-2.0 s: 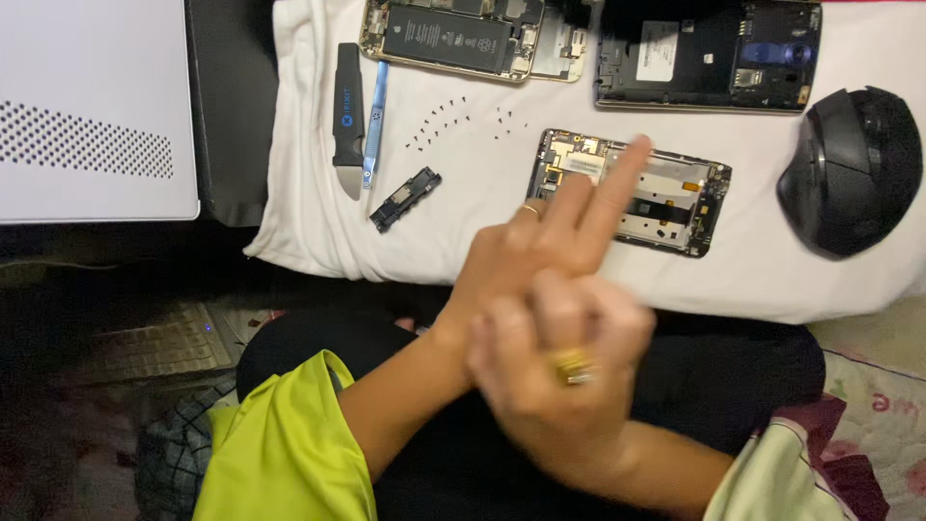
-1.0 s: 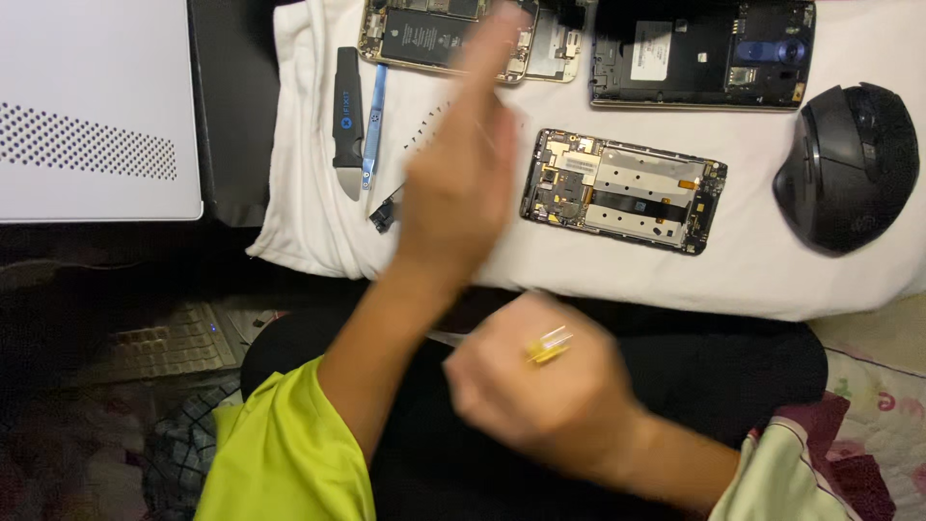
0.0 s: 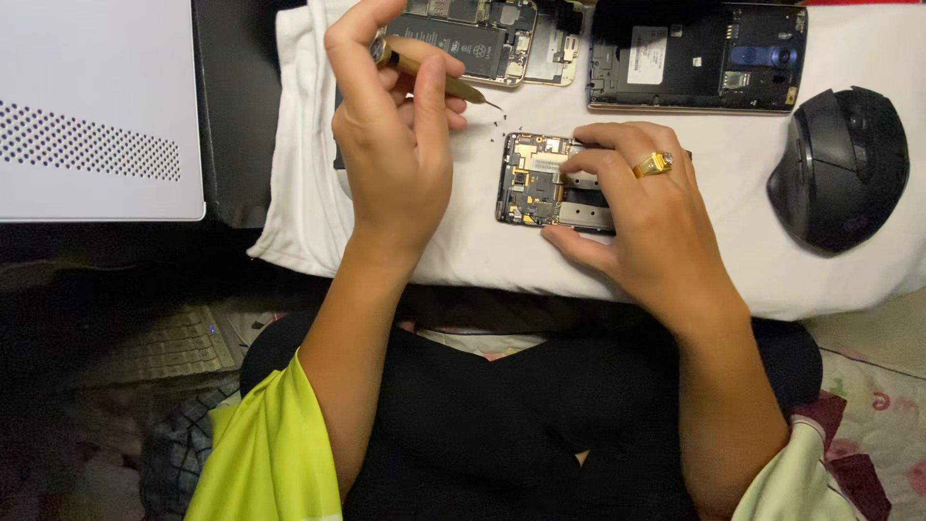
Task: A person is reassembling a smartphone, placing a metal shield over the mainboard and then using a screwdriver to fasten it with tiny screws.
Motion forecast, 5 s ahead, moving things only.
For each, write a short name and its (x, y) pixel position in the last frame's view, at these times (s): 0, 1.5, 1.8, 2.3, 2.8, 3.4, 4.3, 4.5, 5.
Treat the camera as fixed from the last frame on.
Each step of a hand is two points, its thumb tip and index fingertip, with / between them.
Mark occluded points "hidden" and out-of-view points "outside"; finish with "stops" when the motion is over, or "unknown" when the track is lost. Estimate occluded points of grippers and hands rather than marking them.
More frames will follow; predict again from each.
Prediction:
gold precision screwdriver: (434, 77) (511, 135) (513, 137) (523, 164) (530, 168) hidden hidden hidden hidden
tiny black screw: (502, 110) (568, 173) (568, 176) hidden hidden hidden hidden hidden hidden
left hand: (426, 59)/(400, 14) (514, 121)/(497, 61) (518, 125)/(506, 71) (552, 167)/(556, 121) (557, 173)/(563, 128) (588, 183)/(618, 144) (596, 179)/(633, 133) (592, 179)/(637, 132) (585, 170)/(632, 132)
right hand: (546, 228)/(572, 170) (565, 171)/(579, 180) (564, 170)/(582, 181) (590, 168)/(582, 146) (581, 173)/(575, 148) (587, 173)/(584, 143) stops

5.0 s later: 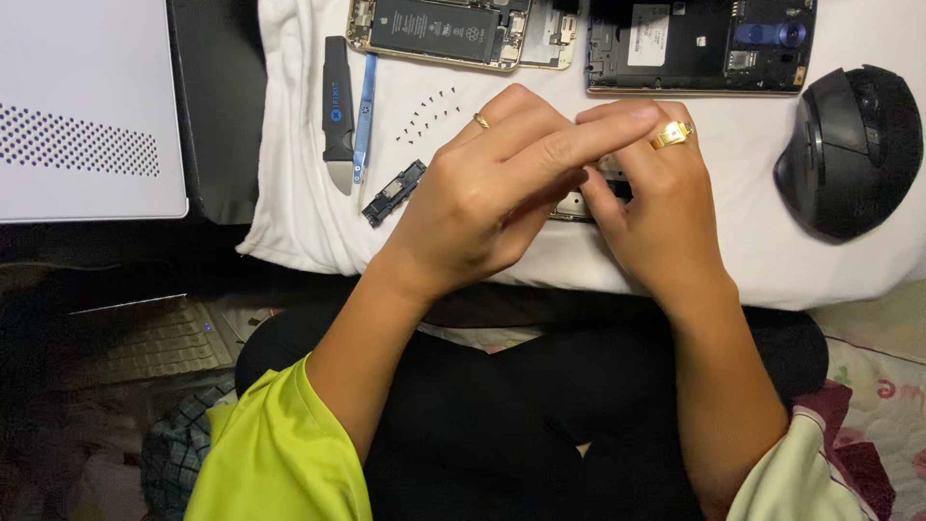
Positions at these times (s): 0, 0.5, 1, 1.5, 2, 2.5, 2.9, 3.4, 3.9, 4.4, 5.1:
left hand: (582, 158)/(631, 116) (595, 164)/(638, 126) (598, 174)/(634, 128) (606, 180)/(640, 129) (583, 164)/(638, 121) (590, 161)/(628, 119) (601, 177)/(635, 127) (595, 180)/(635, 128) (578, 159)/(630, 123) (586, 162)/(626, 128) (571, 161)/(626, 124)

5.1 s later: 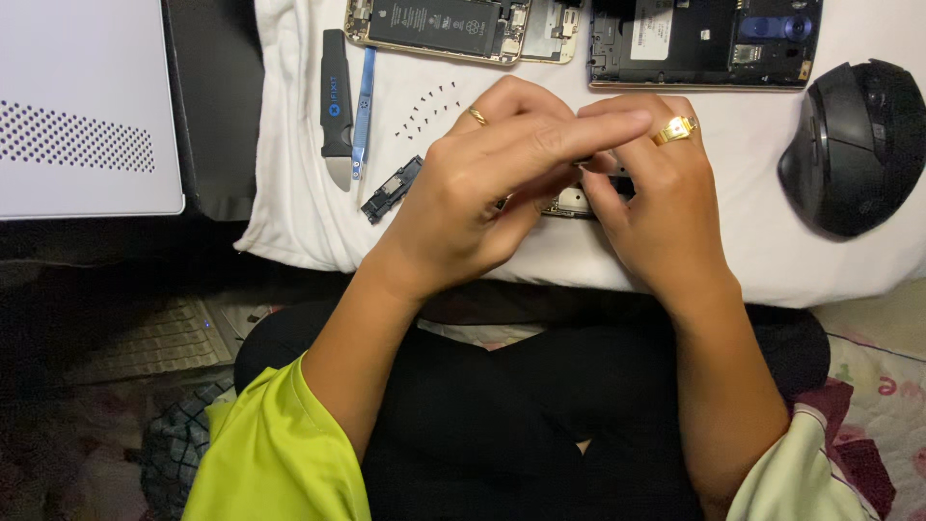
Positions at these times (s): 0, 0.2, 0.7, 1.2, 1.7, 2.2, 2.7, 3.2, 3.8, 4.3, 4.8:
gold precision screwdriver: (502, 203) (506, 205) (505, 204) (492, 158) (477, 103) (454, 98) (441, 114) (442, 115) (439, 113) (465, 91) (436, 64)
open smartphone chassis with exposed mainboard: (605, 174) (608, 174) (606, 173) (602, 172) (592, 170) (587, 170) (584, 175) stops
left hand: (573, 158)/(629, 120) (603, 187)/(639, 133) (584, 173)/(633, 135) (585, 165)/(628, 127) (485, 86)/(475, 26) (463, 86)/(431, 46) (459, 108)/(416, 63) (460, 121)/(418, 77) (467, 106)/(420, 58) (489, 99)/(483, 43) (461, 85)/(407, 12)
right hand: (590, 158)/(585, 130) (584, 155)/(584, 129) (584, 163)/(584, 128) (594, 159)/(584, 126) (570, 228)/(574, 132) (563, 213)/(579, 131) (561, 223)/(588, 151) (558, 218)/(602, 154) (558, 224)/(575, 198) (566, 226)/(565, 204) (572, 232)/(600, 200)

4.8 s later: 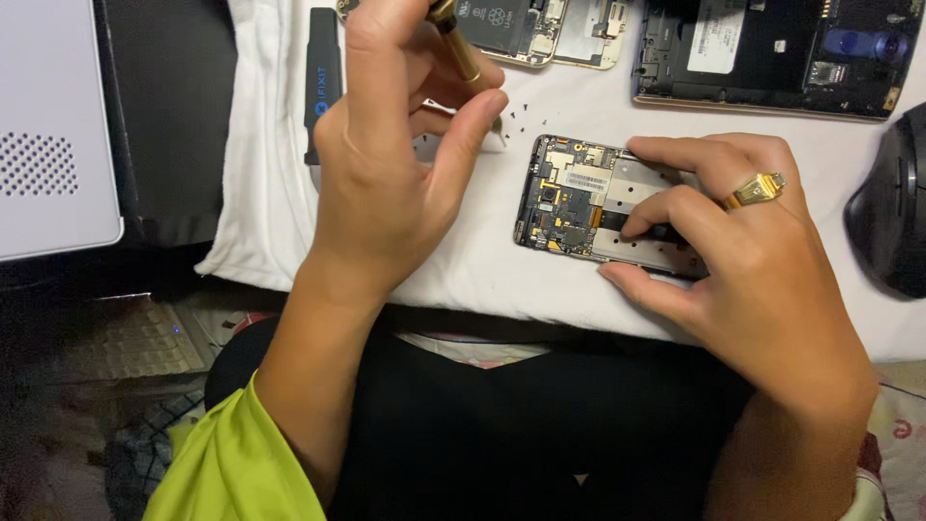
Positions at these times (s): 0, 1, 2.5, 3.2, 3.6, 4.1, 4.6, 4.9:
gold precision screwdriver: (463, 61) (479, 74) (525, 109) (557, 130) (559, 131) (563, 136) (585, 180) (585, 196)
open smartphone chassis with exposed mainboard: (625, 207) (626, 208) (636, 209) (640, 209) (643, 209) (643, 210) (638, 195) (641, 194)
tiny black screw: hidden (528, 142) (621, 180) (626, 193) (626, 193) (638, 199) hidden hidden
left hand: (490, 87)/outside (512, 89)/(441, 13) (556, 118)/(489, 15) (590, 145)/(536, 27) (591, 145)/(546, 31) (591, 149)/(551, 36) (615, 204)/(596, 123) (616, 212)/(608, 143)
right hand: (605, 265)/(643, 233) (608, 260)/(642, 225) (603, 181)/(626, 160) (622, 173)/(632, 195) (618, 175)/(633, 193) (590, 199)/(633, 175) (593, 234)/(633, 163) (605, 230)/(636, 166)

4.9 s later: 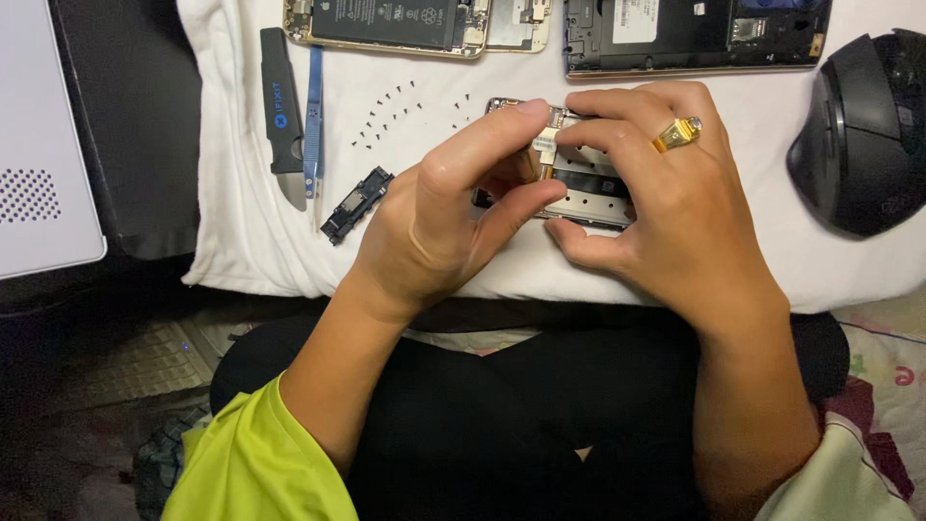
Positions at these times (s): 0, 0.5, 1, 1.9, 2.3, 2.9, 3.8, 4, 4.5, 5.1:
left hand: (552, 184)/(516, 117) (567, 194)/(546, 143) (551, 194)/(575, 175) (560, 195)/(567, 175) (581, 213)/(569, 175) (572, 199)/(571, 182) (552, 188)/(576, 167) (589, 223)/(579, 182) (556, 181)/(587, 174) (556, 191)/(588, 176)
right hand: (553, 204)/(568, 138) (555, 204)/(572, 140) (556, 214)/(556, 152) (559, 201)/(556, 153) (551, 209)/(556, 150) (562, 206)/(552, 154) (548, 213)/(557, 153) (530, 210)/(560, 155) (548, 209)/(560, 154) (551, 208)/(565, 158)

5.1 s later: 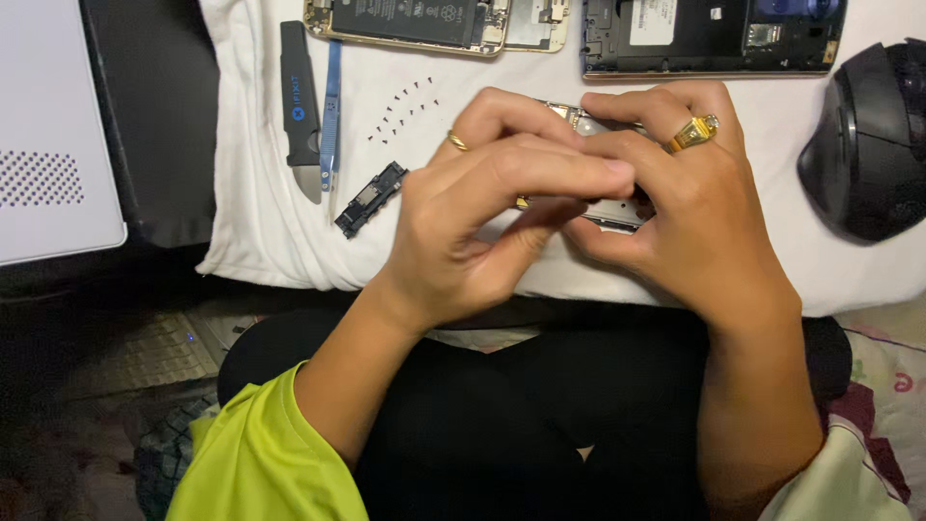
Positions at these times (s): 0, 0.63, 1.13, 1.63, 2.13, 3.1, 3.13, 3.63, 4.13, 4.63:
gold precision screwdriver: hidden hidden hidden (423, 83) (412, 59) (473, 102) (474, 102) (481, 105) (521, 128) (532, 134)
open smartphone chassis with exposed mainboard: (608, 166) (601, 162) (604, 159) (590, 169) (588, 169) (598, 172) stops
tiny black screw: hidden hidden hidden hidden (462, 120) (548, 164) (549, 164) (556, 168) hidden hidden
left hand: (576, 186)/(611, 172) (589, 214)/(642, 196) (577, 240)/(644, 199) (439, 69)/(419, 26) (436, 60)/outside (494, 94)/(418, 28) (496, 93)/(420, 29) (498, 96)/(426, 30) (548, 149)/(507, 81) (557, 158)/(527, 91)
right hand: (564, 205)/(580, 156) (561, 220)/(584, 152) (552, 223)/(583, 155) (568, 210)/(569, 158) (549, 221)/(575, 153) (546, 164)/(563, 150) (546, 165)/(563, 153) (557, 159)/(571, 171) (581, 141)/(596, 156) (581, 141)/(596, 156)

